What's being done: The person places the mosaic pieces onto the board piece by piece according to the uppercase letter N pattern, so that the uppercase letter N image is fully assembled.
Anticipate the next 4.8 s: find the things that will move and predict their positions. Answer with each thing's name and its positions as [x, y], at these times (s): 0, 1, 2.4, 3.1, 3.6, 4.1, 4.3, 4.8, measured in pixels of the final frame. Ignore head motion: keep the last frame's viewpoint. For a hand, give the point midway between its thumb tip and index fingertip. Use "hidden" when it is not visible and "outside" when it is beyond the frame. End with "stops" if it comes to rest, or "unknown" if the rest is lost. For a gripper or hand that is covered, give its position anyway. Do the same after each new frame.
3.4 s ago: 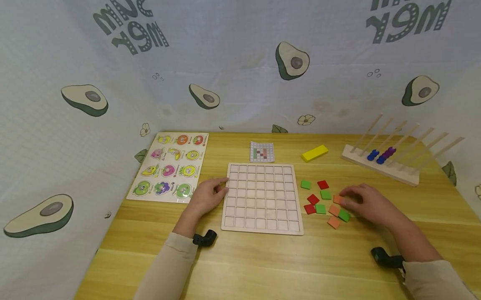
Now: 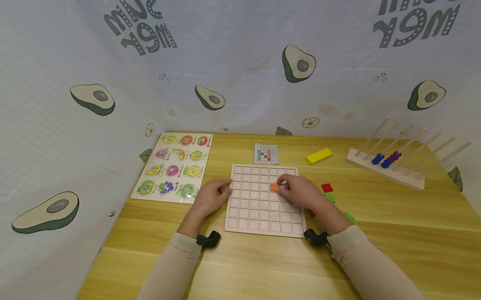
orange square tile: hidden hidden [336, 209] [335, 208] [320, 203] [298, 199] [291, 197] [279, 197]
right hand: [287, 189] [313, 192] [346, 213] [348, 211] [332, 206] [310, 201] [303, 200] [291, 199]

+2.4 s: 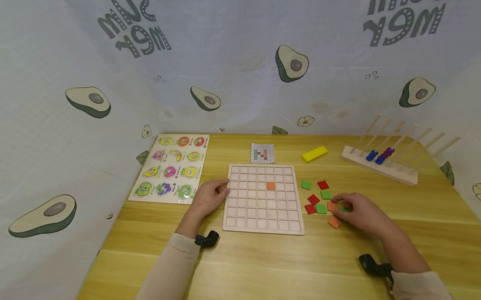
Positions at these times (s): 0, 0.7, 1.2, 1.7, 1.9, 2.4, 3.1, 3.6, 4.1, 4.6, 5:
orange square tile: [332, 206] [331, 205] [316, 200] [294, 197] [288, 195] [276, 195] [271, 194] stops
right hand: [341, 209] [343, 207] [328, 203] [306, 199] [300, 198] [288, 197] [282, 195] [294, 196] [321, 205] [339, 217] [340, 221]

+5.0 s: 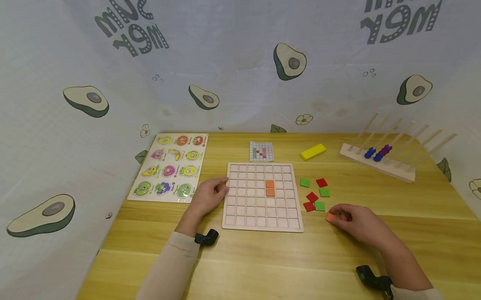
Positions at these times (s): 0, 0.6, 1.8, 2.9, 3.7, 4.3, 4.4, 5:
orange square tile: [331, 217] [330, 215] [327, 210] [286, 202] [273, 201] stops
right hand: [338, 218] [342, 217] [339, 214] [298, 204] [285, 203] [282, 203] [284, 203] [312, 201]

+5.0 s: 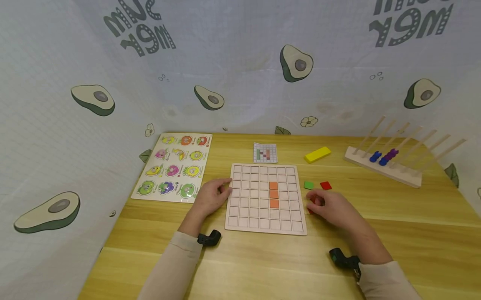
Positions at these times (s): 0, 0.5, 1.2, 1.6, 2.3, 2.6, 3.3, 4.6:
red square tile: [316, 201] [316, 199] [313, 197] [312, 197] [308, 198] [302, 200] [289, 207] [275, 214]
right hand: [316, 204] [328, 204] [324, 199] [326, 201] [321, 201] [315, 204] [301, 211] [287, 217]

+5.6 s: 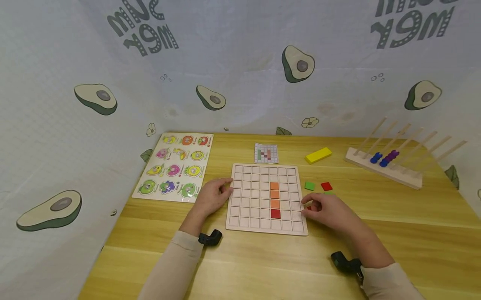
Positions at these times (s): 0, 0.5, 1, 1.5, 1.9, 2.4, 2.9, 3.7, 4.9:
red square tile: hidden [312, 210] [312, 210] [312, 211] [311, 211] [309, 208] [296, 206] [277, 205] [266, 203]
right hand: [311, 210] [324, 212] [324, 213] [325, 215] [325, 215] [321, 211] [308, 210] [289, 208] [278, 206]

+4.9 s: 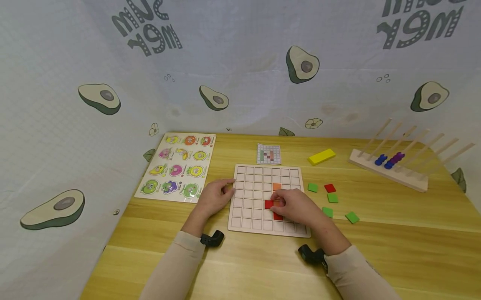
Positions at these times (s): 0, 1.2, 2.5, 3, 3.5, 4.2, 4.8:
red square tile: [330, 188] hidden [327, 187] [325, 188] [325, 190] [325, 189] [313, 189]
right hand: [281, 208] [310, 197] [340, 190] [339, 191] [339, 191] [338, 191] [326, 192]

